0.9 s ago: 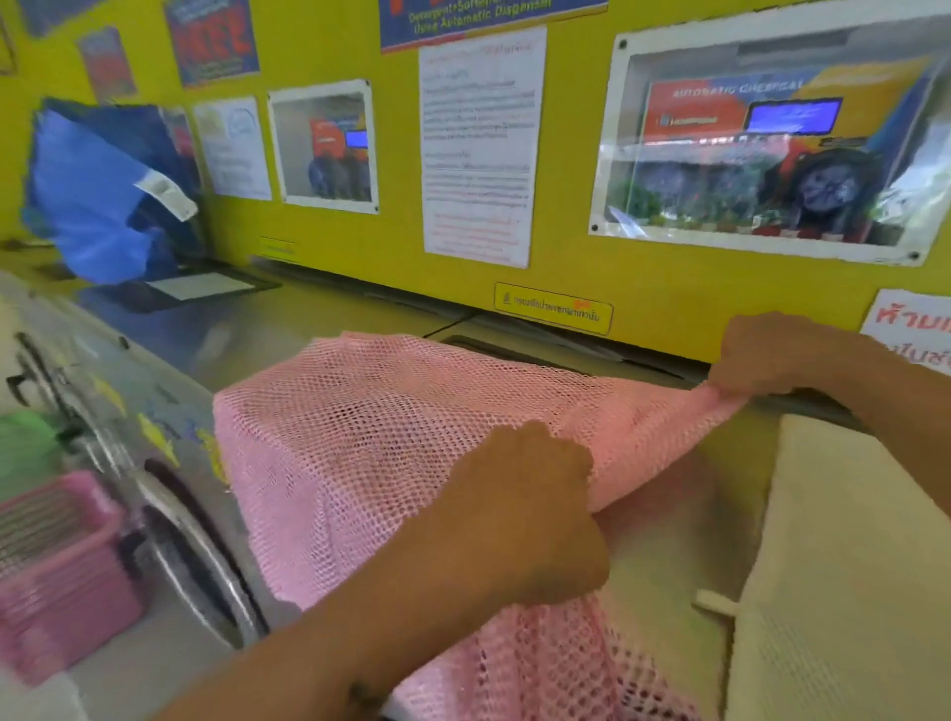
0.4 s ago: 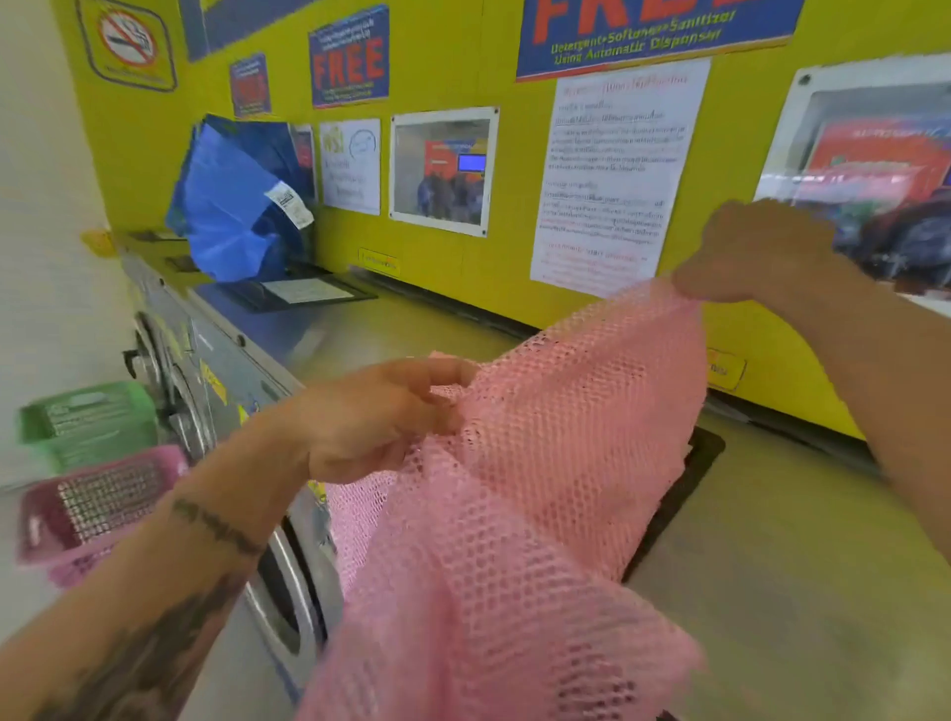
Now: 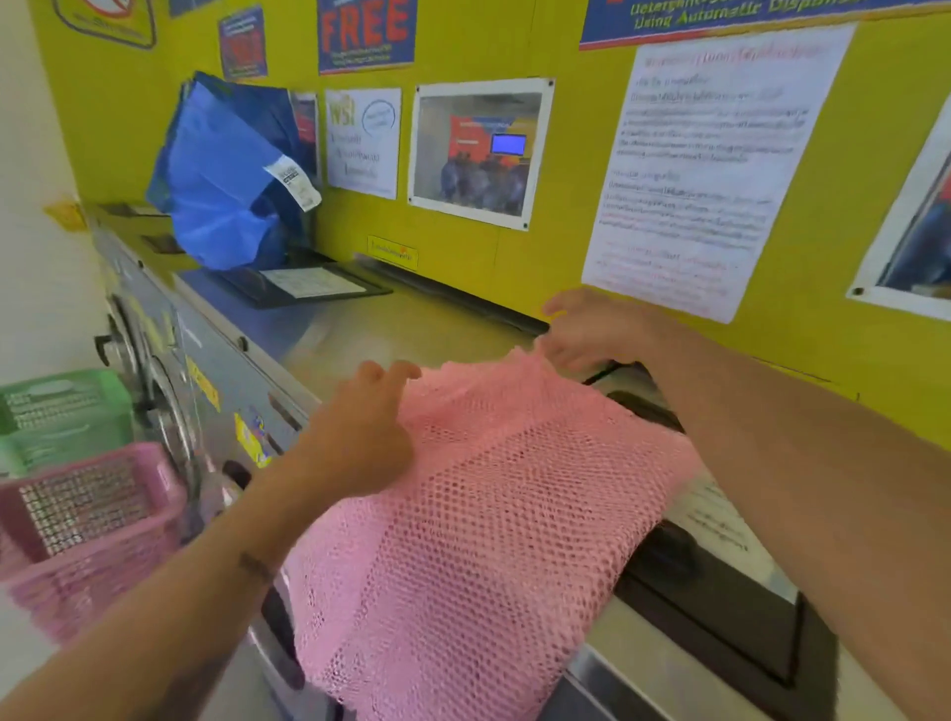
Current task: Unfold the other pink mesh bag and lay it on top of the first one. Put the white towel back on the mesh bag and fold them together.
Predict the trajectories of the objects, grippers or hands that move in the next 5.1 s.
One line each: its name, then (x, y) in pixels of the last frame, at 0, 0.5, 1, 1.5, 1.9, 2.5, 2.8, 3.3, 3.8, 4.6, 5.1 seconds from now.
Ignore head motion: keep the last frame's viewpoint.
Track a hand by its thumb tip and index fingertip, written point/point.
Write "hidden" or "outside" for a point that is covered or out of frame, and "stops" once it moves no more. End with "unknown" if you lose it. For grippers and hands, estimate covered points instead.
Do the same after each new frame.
pink mesh bag: (483, 513) (465, 507) (571, 501) (555, 480) (396, 543) (396, 543) (396, 543) (396, 543) (396, 543) (430, 512) (593, 505)
white towel: outside outside outside outside outside hidden hidden (691, 516) (538, 488) (543, 443) (856, 421)
left hand: (395, 433)/(425, 382) (451, 391)/(470, 386) (592, 436)/(593, 413) (571, 410)/(572, 397) outside outside outside (573, 303)/(602, 325) (374, 425)/(446, 412) (389, 456)/(415, 455) (558, 483)/(571, 481)
right hand: (547, 350)/(546, 346) (573, 417)/(565, 399) (733, 428)/(728, 408) (729, 446)/(723, 415) outside outside outside (839, 414)/(854, 404) (610, 467)/(607, 445) (485, 565)/(474, 546) (828, 510)/(799, 445)

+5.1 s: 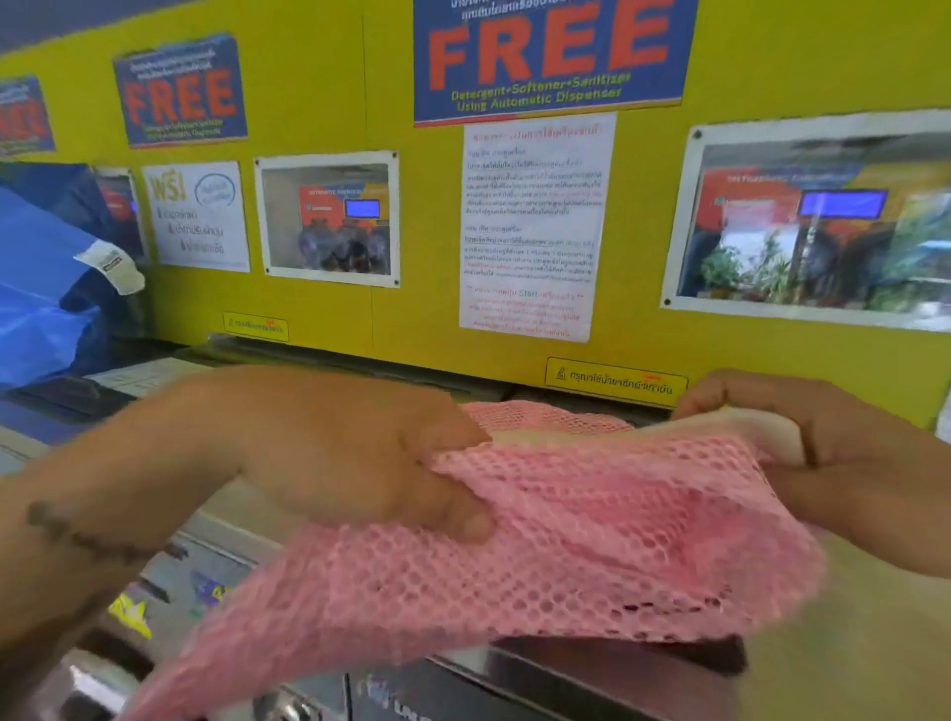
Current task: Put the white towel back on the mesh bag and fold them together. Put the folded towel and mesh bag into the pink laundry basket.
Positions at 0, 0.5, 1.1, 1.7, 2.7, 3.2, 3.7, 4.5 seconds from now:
pink mesh bag: (535, 543) (582, 462) (522, 469) (501, 489) (371, 578) outside outside outside
white towel: (698, 431) (665, 474) (643, 503) (609, 536) outside outside outside outside
left hand: (500, 533)/(508, 525) (549, 410)/(528, 386) (476, 496)/(496, 450) (445, 454)/(411, 432) (211, 594)/(184, 453) outside unknown
right hand: (696, 487)/(665, 443) (624, 374)/(621, 352) (594, 420)/(595, 408) (567, 453)/(557, 418) (441, 573)/(378, 459) outside outside outside

